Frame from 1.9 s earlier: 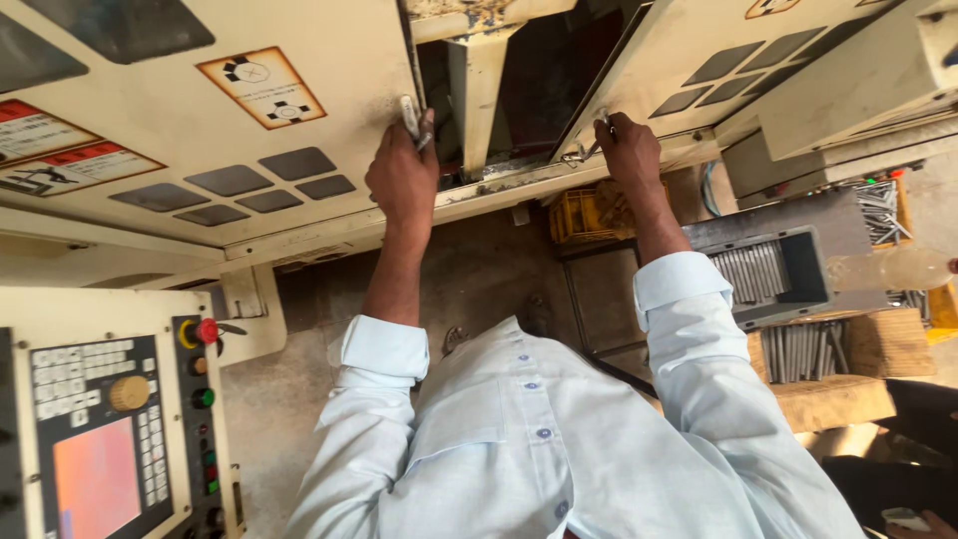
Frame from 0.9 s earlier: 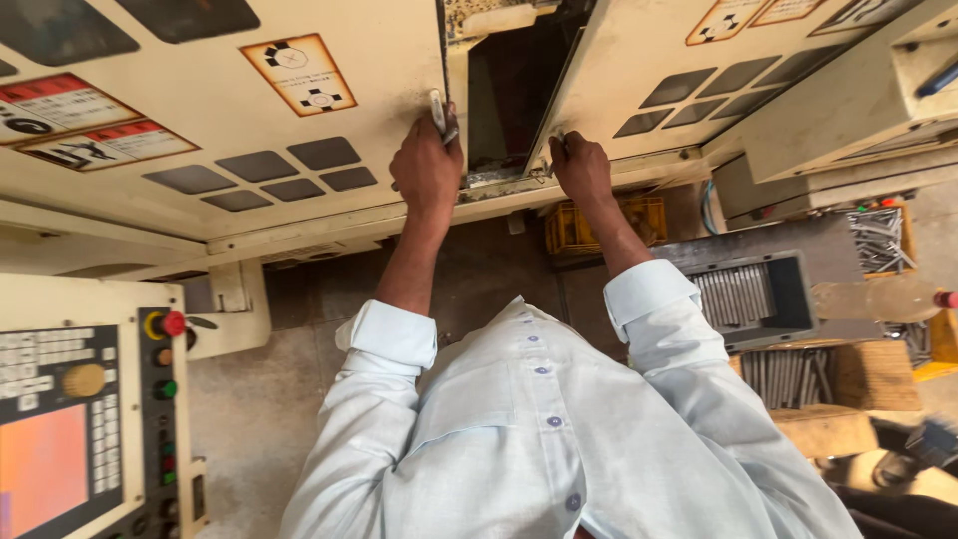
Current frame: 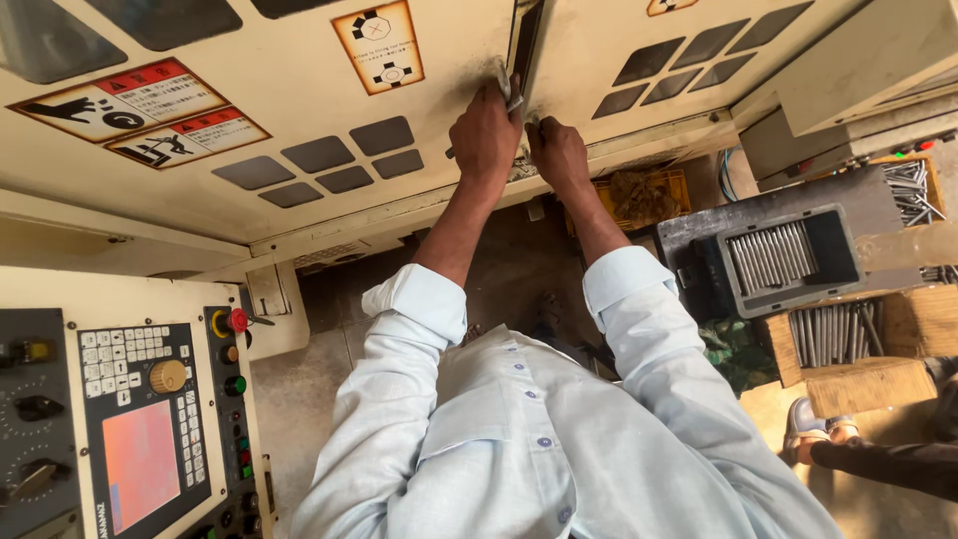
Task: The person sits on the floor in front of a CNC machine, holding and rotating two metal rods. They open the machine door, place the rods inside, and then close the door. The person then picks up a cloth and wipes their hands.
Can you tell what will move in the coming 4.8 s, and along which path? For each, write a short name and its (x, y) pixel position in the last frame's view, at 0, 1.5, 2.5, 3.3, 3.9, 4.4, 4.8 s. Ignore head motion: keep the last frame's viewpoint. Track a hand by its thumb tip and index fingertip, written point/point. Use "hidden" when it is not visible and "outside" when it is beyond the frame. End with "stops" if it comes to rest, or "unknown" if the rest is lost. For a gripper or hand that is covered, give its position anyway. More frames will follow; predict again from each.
cream sliding machine door: (277, 112) (299, 128) stops
cream sliding machine door: (681, 45) (601, 35) stops
steel rod: (513, 103) (565, 177) (654, 243) (791, 208) (825, 218) (836, 245) (854, 246)
small metal gauge: (684, 279) (684, 279) (684, 279) (689, 282) (817, 256) (821, 266) (835, 269)
left hand: (518, 86)/(499, 101) (590, 166)/(571, 148) (667, 256)/(680, 247) (796, 225)/(822, 212) (829, 232)/(837, 215) (836, 253)/(844, 244) (837, 254)/(863, 239)
right hand: (528, 118)/(540, 132) (593, 188)/(598, 173) (673, 280)/(710, 268) (696, 276)/(697, 267) (852, 252)/(822, 246) (877, 247)/(835, 254) (895, 250)/(851, 256)

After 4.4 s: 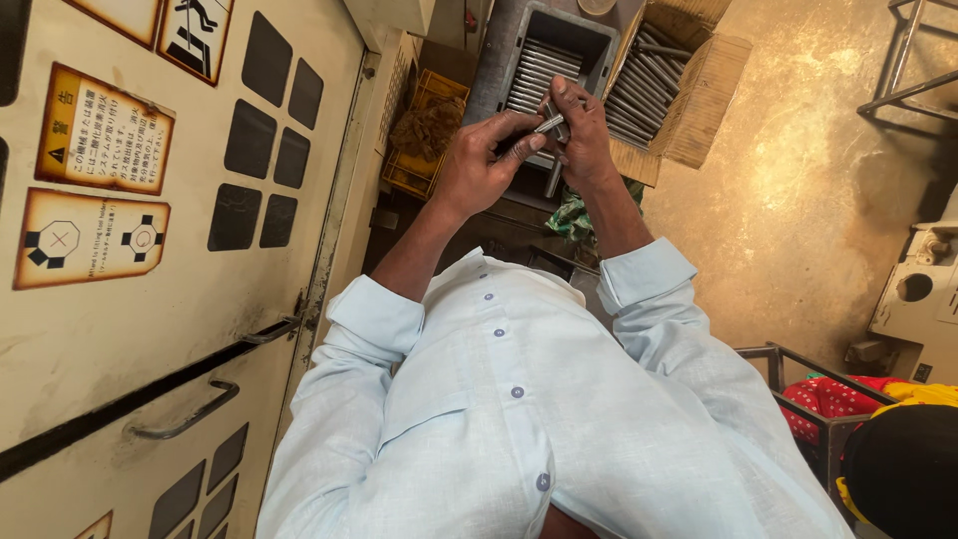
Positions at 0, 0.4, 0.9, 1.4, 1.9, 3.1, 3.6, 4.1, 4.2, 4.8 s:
steel rod: (534, 132) (543, 126) (537, 139) (522, 116) (538, 143) hidden hidden hidden hidden hidden
steel rod: (555, 174) (562, 174) (570, 176) (594, 212) (624, 229) (604, 183) (618, 207) (631, 229) (635, 227) (540, 186)
small metal gauge: (555, 123) (565, 121) (560, 125) (580, 170) (616, 191) (592, 138) (534, 160) (504, 182) (505, 179) hidden
left hand: (541, 141)/(539, 120) (541, 143)/(541, 116) (554, 141)/(544, 135) (527, 104)/(535, 118) (528, 109)/(525, 108) (586, 147)/(590, 109) (539, 165)/(536, 143) (516, 171)/(501, 154) (513, 166)/(491, 147) (524, 190)/(520, 163)
right hand: (564, 80)/(550, 110) (575, 74)/(558, 106) (559, 87)/(557, 115) (587, 142)/(576, 164) (626, 162)/(613, 184) (614, 109)/(593, 126) (577, 122)/(557, 133) (637, 149)/(617, 165) (641, 151)/(621, 167) (527, 117)/(510, 138)

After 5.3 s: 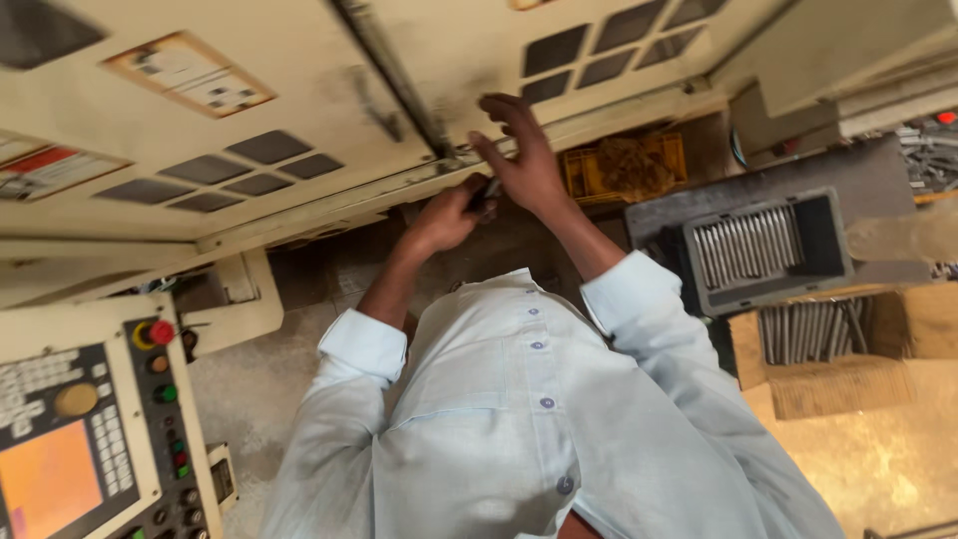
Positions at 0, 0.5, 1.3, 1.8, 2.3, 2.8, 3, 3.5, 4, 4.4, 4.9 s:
cream sliding machine door: (569, 45) (554, 29) outside outside outside stops
steel rod: (486, 192) (430, 184) (521, 15) outside outside outside outside outside outside stops
steel rod: hidden hidden hidden hidden outside (613, 21) (627, 21) (658, 43) (659, 61) (637, 44) (644, 64)
left hand: (494, 203)/(491, 192) (429, 199)/(424, 186) outside/(548, 3) outside outside outside outside outside outside outside outside
right hand: (484, 135)/(491, 108) (447, 136)/(433, 120) (604, 87)/(622, 76) (661, 76)/(673, 70) (634, 70)/(657, 28) (605, 25)/(609, 20) (617, 26)/(621, 23) (645, 49)/(647, 45) (644, 66)/(644, 63) (623, 50)/(625, 46) (630, 71)/(630, 66)

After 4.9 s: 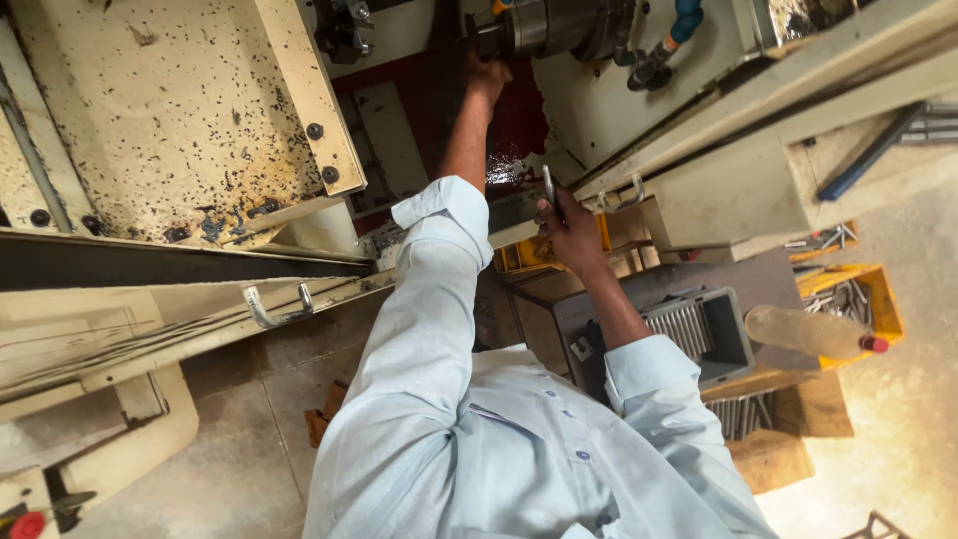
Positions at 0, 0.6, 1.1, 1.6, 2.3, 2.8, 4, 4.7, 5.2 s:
cream sliding machine door: (127, 322) (127, 322) (127, 322) (61, 344) (63, 361) (125, 372) outside stops
cream sliding machine door: (763, 97) (763, 97) (619, 199) (656, 175) (426, 266) (410, 267) (336, 348) stops
steel rod: (552, 195) (577, 253) (638, 199) (562, 207) (358, 268) (357, 272) outside (181, 479) (211, 443)
left hand: (507, 51)/(475, 4) (499, 180)/(494, 147) (307, 309)/(270, 293) (309, 283)/(312, 271) (320, 267)/(321, 249) (321, 263)/(317, 243) outside (152, 531)/(134, 529) (200, 461)/(191, 459)
right hand: (539, 202)/(541, 194) (562, 257)/(568, 241) (617, 196)/(623, 182) (544, 204)/(548, 196) (340, 277)/(349, 265) (345, 283)/(346, 261) outside (182, 499)/(155, 480) (231, 442)/(205, 429)

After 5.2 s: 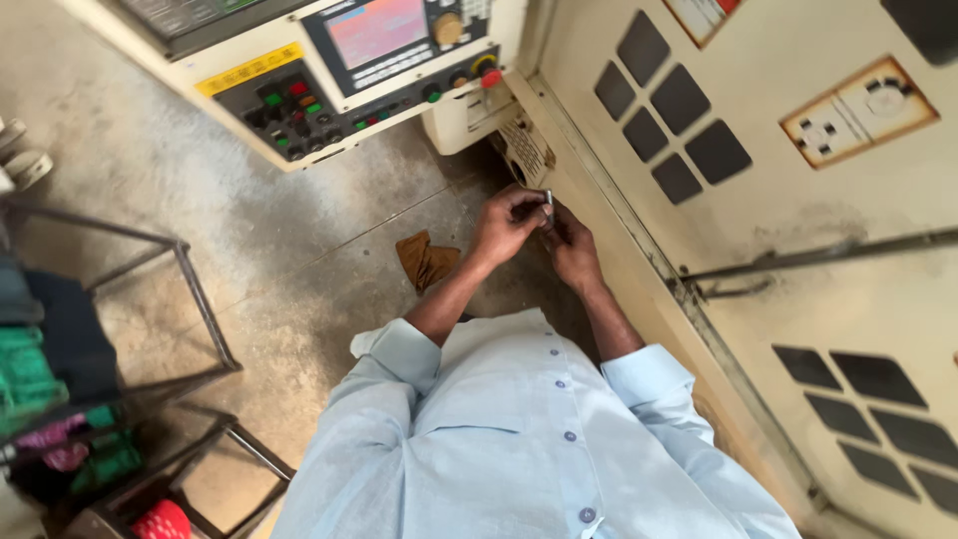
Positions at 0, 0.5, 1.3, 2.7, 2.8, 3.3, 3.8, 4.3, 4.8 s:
steel rod: (548, 210) (573, 203) (651, 358) outside outside outside outside hidden hidden
left hand: (546, 208)/(543, 200) (571, 207)/(576, 191) (677, 327)/(696, 316) outside outside outside outside outside outside
right hand: (541, 223)/(544, 199) (562, 219)/(571, 202) (650, 364)/(662, 365) (677, 534)/outside outside outside outside outside outside

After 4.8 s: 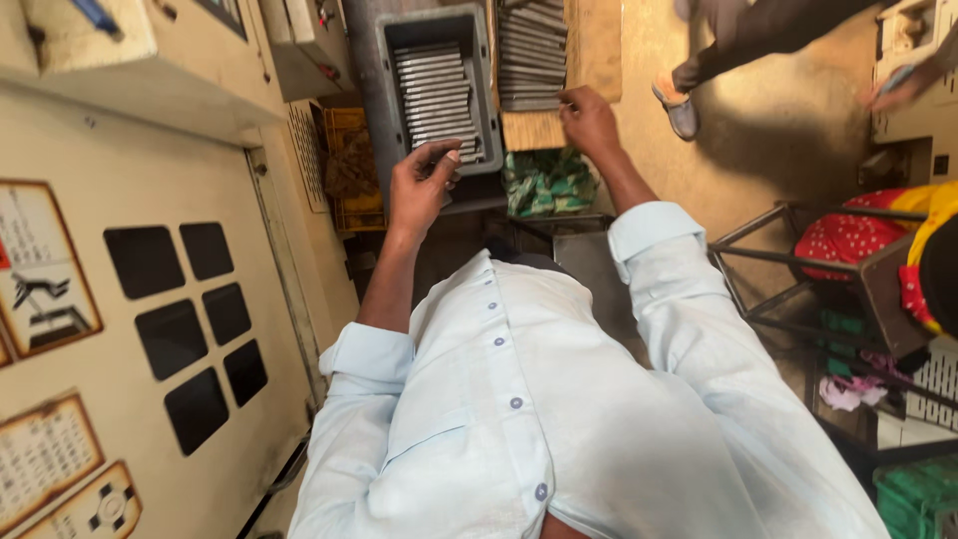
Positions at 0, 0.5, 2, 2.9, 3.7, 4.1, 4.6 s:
green patterned cloth: (548, 184) (541, 182) (537, 230) (600, 192) (522, 167) (540, 143) (675, 209)
left hand: (455, 155)/(458, 146) (460, 113)/(459, 105) (519, 184)/(535, 132) (582, 137)/(577, 142) (492, 139)/(500, 88) (507, 124)/(534, 95) (580, 160)/(619, 112)
right hand: (552, 97)/(550, 83) (530, 156)/(563, 148) (545, 192)/(545, 117) (641, 217)/(543, 162) (515, 234)/(500, 135) (510, 162)/(518, 110) (605, 189)/(637, 140)

